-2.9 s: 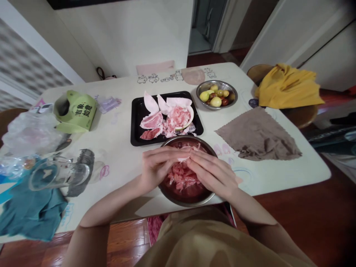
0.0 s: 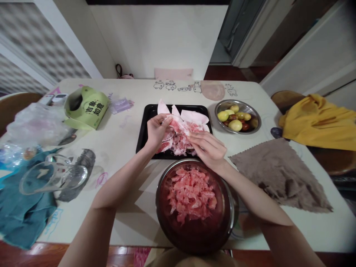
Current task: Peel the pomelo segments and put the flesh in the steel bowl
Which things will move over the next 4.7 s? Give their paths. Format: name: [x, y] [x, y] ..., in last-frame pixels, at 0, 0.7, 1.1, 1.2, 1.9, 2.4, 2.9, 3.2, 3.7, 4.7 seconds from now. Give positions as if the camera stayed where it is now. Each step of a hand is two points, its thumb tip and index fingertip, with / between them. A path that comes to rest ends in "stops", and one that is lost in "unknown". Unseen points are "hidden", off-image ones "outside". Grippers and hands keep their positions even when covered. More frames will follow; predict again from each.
pink pomelo segment: [180, 126] [180, 126] [188, 133] [189, 134] [201, 162] [205, 178] [204, 184] [197, 183] [197, 187] [203, 187]
left hand: [175, 116]/[170, 120] [165, 112]/[163, 115] [175, 122]/[175, 119] [175, 125]/[177, 119] [178, 146]/[195, 139] [198, 183]/[203, 167] [200, 186]/[199, 180] [195, 179]/[198, 181] [202, 187]/[199, 181] [205, 195]/[203, 181]
right hand: [192, 141]/[184, 140] [190, 145]/[183, 143] [197, 135]/[196, 134] [198, 135]/[197, 133] [203, 163]/[204, 162] [209, 181]/[212, 173] [208, 188]/[209, 178] [201, 188]/[201, 179] [205, 189]/[204, 190] [214, 192]/[217, 193]

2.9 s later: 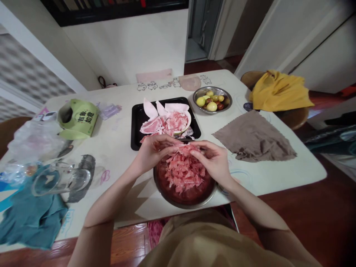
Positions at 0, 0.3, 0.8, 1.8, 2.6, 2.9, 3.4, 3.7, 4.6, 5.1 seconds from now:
pink pomelo segment: [186, 149] [181, 150] [181, 152] [184, 149] [184, 151] [183, 151] [178, 148] [171, 136] stops
left hand: [182, 149]/[182, 146] [178, 145]/[181, 147] [184, 150]/[181, 147] [187, 155]/[184, 145] [184, 155]/[189, 151] [183, 155]/[188, 151] [183, 152]/[184, 145] [174, 140]/[172, 135] stops
right hand: [190, 151]/[190, 145] [186, 155]/[185, 148] [187, 152]/[186, 152] [194, 151]/[193, 148] [192, 153]/[191, 153] [192, 153]/[191, 153] [196, 151]/[194, 153] [194, 126]/[190, 128] [189, 126]/[190, 130] [194, 125]/[191, 128]

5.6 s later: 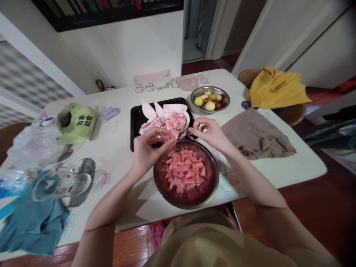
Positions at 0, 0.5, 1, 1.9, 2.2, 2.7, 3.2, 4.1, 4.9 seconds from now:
pink pomelo segment: [170, 137] [170, 137] [171, 136] [176, 133] [176, 132] [178, 134] [180, 134] [180, 132] [182, 137]
left hand: [174, 141]/[170, 135] [173, 140]/[170, 136] [174, 140]/[172, 135] [178, 145]/[180, 137] [180, 147]/[179, 137] [180, 148]/[181, 141] [184, 151]/[180, 142] [179, 146]/[179, 132] [179, 149]/[179, 143]
right hand: [189, 128]/[192, 133] [194, 123]/[190, 128] [181, 134]/[178, 130] [181, 143]/[175, 142] [180, 141]/[177, 141] [181, 141]/[177, 143] [188, 151]/[175, 146] [187, 149]/[176, 142] [188, 144]/[180, 143]

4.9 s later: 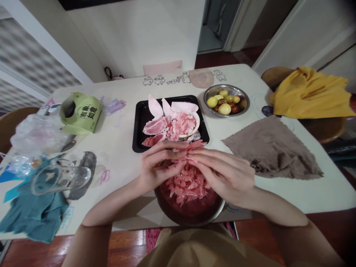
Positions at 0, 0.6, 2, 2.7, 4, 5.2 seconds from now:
pink pomelo segment: [190, 150] [184, 148] [189, 158] [189, 158] [192, 155] [199, 158]
left hand: [184, 162]/[186, 157] [183, 153]/[185, 144] [193, 164]/[192, 157] [193, 163]/[189, 154] [189, 158]/[190, 157] [186, 162]/[192, 161]
right hand: [196, 161]/[186, 160] [190, 152]/[185, 151] [197, 156]/[196, 155] [199, 154]/[198, 153] [189, 165]/[192, 140] [195, 159]/[192, 150]

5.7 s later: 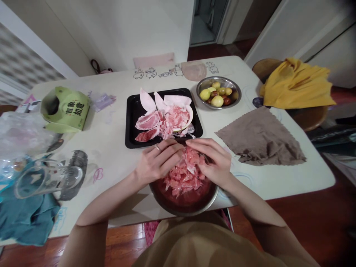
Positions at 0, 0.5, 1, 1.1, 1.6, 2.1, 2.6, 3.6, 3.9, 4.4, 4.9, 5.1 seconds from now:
pink pomelo segment: [191, 156] [189, 154] [184, 166] [184, 166] [182, 160] [182, 154] [184, 156] [184, 155] [184, 157] [184, 158] [179, 156] [181, 158]
left hand: [178, 156]/[183, 155] [173, 153]/[181, 153] [172, 155]/[175, 160] [173, 156]/[175, 161] [172, 153]/[174, 155] [184, 161]/[192, 144] [177, 163]/[184, 163] [177, 168]/[181, 169] [177, 169]/[179, 171] [171, 169]/[177, 171] [168, 169]/[171, 169] [173, 173]/[177, 173]
right hand: [199, 154]/[186, 145] [186, 161]/[183, 142] [201, 172]/[178, 146] [196, 168]/[178, 148] [186, 170]/[188, 161] [193, 159]/[188, 160] [193, 161]/[187, 156] [191, 158]/[185, 155] [193, 157]/[187, 158] [197, 158]/[190, 155] [193, 160]/[187, 157] [189, 161]/[187, 156]

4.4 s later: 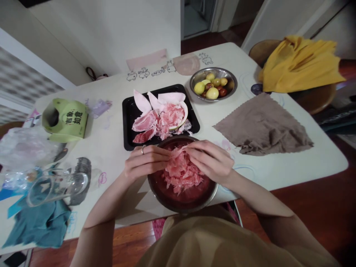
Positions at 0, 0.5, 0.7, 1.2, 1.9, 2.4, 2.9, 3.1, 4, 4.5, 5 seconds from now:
left hand: [164, 169]/[171, 169] [163, 168]/[164, 168] [166, 171]/[171, 171] [173, 174]/[173, 175] [171, 163]/[172, 164] [174, 158]/[176, 160] [173, 155]/[177, 156] [171, 155]/[175, 154] [171, 156]/[174, 156] [174, 156]/[176, 157] [174, 158]/[171, 162]
right hand: [191, 154]/[183, 152] [188, 157]/[181, 154] [183, 159]/[180, 154] [186, 154]/[186, 155] [183, 157]/[183, 156] [182, 159]/[179, 159] [190, 158]/[185, 162] [195, 156]/[191, 158] [193, 149]/[192, 150] [181, 158]/[182, 154] [188, 154]/[188, 157]

